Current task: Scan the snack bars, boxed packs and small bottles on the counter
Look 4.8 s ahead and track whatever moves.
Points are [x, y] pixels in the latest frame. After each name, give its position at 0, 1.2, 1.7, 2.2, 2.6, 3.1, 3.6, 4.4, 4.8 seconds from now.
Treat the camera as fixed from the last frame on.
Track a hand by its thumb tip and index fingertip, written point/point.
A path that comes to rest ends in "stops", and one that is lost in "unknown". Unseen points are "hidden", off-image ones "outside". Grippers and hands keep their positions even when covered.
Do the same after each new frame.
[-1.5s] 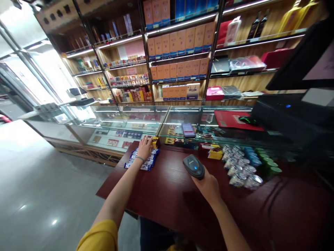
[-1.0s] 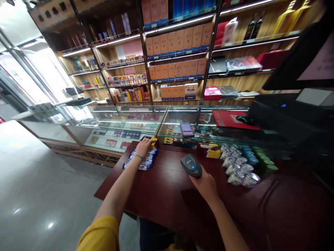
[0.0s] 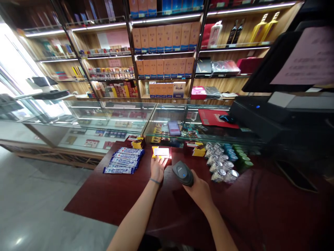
gray handheld barcode scanner: [183, 173] [226, 176] [234, 178] [212, 168] [198, 161] [188, 159] [187, 160] [179, 168] [180, 168]
yellow and red snack pack: [162, 152] [200, 145] [200, 143] [197, 144] [197, 144] hidden hidden hidden hidden
yellow and red snack pack: hidden hidden hidden hidden [136, 140] [138, 139] [139, 140] [159, 149] [159, 149]
left hand: [159, 155]/[158, 154] [198, 150]/[199, 147] [201, 154]/[203, 150] [189, 154]/[190, 148] [154, 151]/[156, 147] [136, 147]/[138, 138] [136, 145]/[141, 140] [156, 152]/[155, 150] [157, 152]/[155, 151]
right hand: [185, 180]/[187, 172] [226, 184]/[232, 173] [233, 185]/[238, 180] unknown

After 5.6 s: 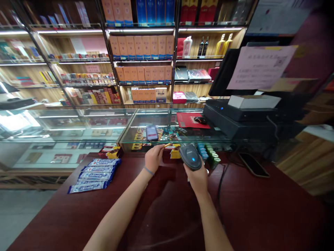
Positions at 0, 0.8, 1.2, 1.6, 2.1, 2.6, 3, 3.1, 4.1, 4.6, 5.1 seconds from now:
gray handheld barcode scanner: [190, 157] [200, 156] [182, 157] [161, 165] [158, 166] [171, 165] [167, 171] [165, 174] hidden hidden [185, 163]
yellow and red snack pack: [169, 146] [176, 146] [170, 146] hidden hidden hidden hidden hidden hidden hidden hidden
yellow and red snack pack: hidden hidden [109, 149] [113, 149] [114, 150] [131, 153] [138, 156] [139, 155] [174, 147] [176, 147] [171, 148]
left hand: [164, 150]/[164, 147] [174, 155]/[178, 150] [135, 156]/[138, 151] [110, 156]/[114, 147] [112, 155]/[115, 150] [131, 154]/[129, 151] [139, 158]/[136, 157] [138, 159]/[136, 156] [172, 153]/[176, 150] [174, 154]/[179, 148] [140, 158]/[144, 150]
right hand: [184, 162]/[190, 155] [192, 160]/[197, 155] [178, 163]/[180, 163] [159, 171]/[160, 165] [158, 173]/[157, 168] [171, 170]/[171, 162] [169, 180]/[168, 169] [168, 182]/[166, 172] unknown

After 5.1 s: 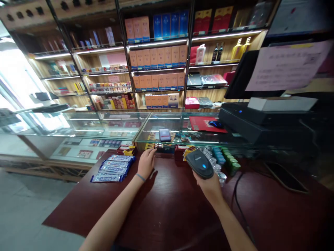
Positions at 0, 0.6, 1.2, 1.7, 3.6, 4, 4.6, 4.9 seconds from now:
gray handheld barcode scanner: [199, 164] [175, 173] [178, 172] [175, 174] [217, 158] [194, 163] [166, 168] [166, 171]
yellow and red snack pack: [128, 148] [130, 149] [137, 149] [151, 155] [191, 149] [184, 148] hidden hidden
left hand: [154, 156]/[158, 149] [127, 154]/[132, 147] [136, 152]/[136, 150] [148, 158]/[147, 156] [188, 156]/[191, 149] [151, 153]/[152, 146] [135, 157]/[132, 148] [133, 155]/[132, 151]
right hand: [193, 170]/[195, 164] [174, 181]/[175, 176] [176, 180]/[178, 173] [177, 184]/[176, 172] [208, 163]/[211, 164] unknown

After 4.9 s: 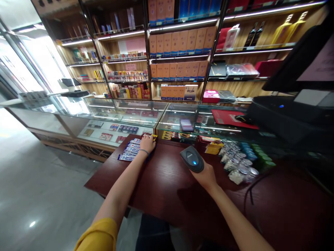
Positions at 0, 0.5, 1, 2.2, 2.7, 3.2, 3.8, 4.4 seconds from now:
gray handheld barcode scanner: [192, 159] [198, 159] [190, 161] [266, 149] [266, 149] [228, 156] [194, 162] [193, 162]
yellow and red snack pack: [153, 137] [168, 138] [167, 140] [219, 140] [220, 139] [210, 139] hidden hidden
left hand: [155, 141]/[154, 138] [161, 139]/[162, 138] [165, 144]/[164, 139] [214, 143]/[220, 140] [217, 145]/[222, 140] [170, 142]/[171, 135] [146, 148]/[147, 142] [148, 148]/[151, 143]
right hand: [191, 166]/[191, 159] [195, 166]/[198, 157] [191, 170]/[193, 163] [256, 155]/[263, 150] [256, 154]/[261, 150] unknown

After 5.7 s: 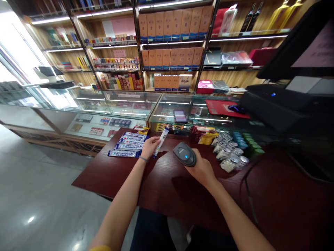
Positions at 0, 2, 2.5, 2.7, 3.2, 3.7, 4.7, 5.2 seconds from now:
gray handheld barcode scanner: [184, 154] [220, 143] [183, 157] [183, 157] [186, 155] [186, 154] [240, 141] [235, 142]
blue and white snack bar: [161, 142] [201, 146] stops
blue and white snack bar: hidden [134, 143] [134, 143] [133, 147] [143, 138] [170, 147] [201, 154] [203, 148]
left hand: [161, 141]/[162, 138] [177, 148]/[180, 143] [133, 150]/[136, 145] [133, 150]/[137, 145] [145, 141]/[145, 137] [171, 149]/[171, 143] [195, 155]/[198, 156] [201, 160]/[203, 152]
right hand: [186, 162]/[188, 153] [211, 149]/[217, 142] [184, 164]/[186, 158] [183, 165]/[185, 158] [185, 163]/[188, 153] [186, 162]/[189, 153] [225, 147]/[230, 139] unknown

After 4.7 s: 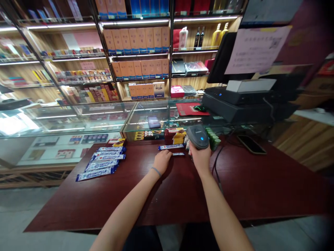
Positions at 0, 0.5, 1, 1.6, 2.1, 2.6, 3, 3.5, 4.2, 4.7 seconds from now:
gray handheld barcode scanner: [198, 137] [195, 138] [191, 139] [161, 158] [160, 161] [164, 157] [159, 158] [162, 155] [197, 136] [200, 136]
blue and white snack bar: hidden hidden [100, 167] [100, 167] [101, 169] [119, 149] [141, 155] [141, 154] [174, 157] [176, 153]
left hand: [170, 156]/[173, 156] [176, 160]/[176, 152] [172, 159]/[173, 149] [99, 175]/[104, 166] [102, 175]/[103, 171] [115, 151]/[117, 146] [140, 149]/[142, 147] [140, 150]/[141, 146] [173, 160]/[177, 157] [175, 156]/[179, 153]

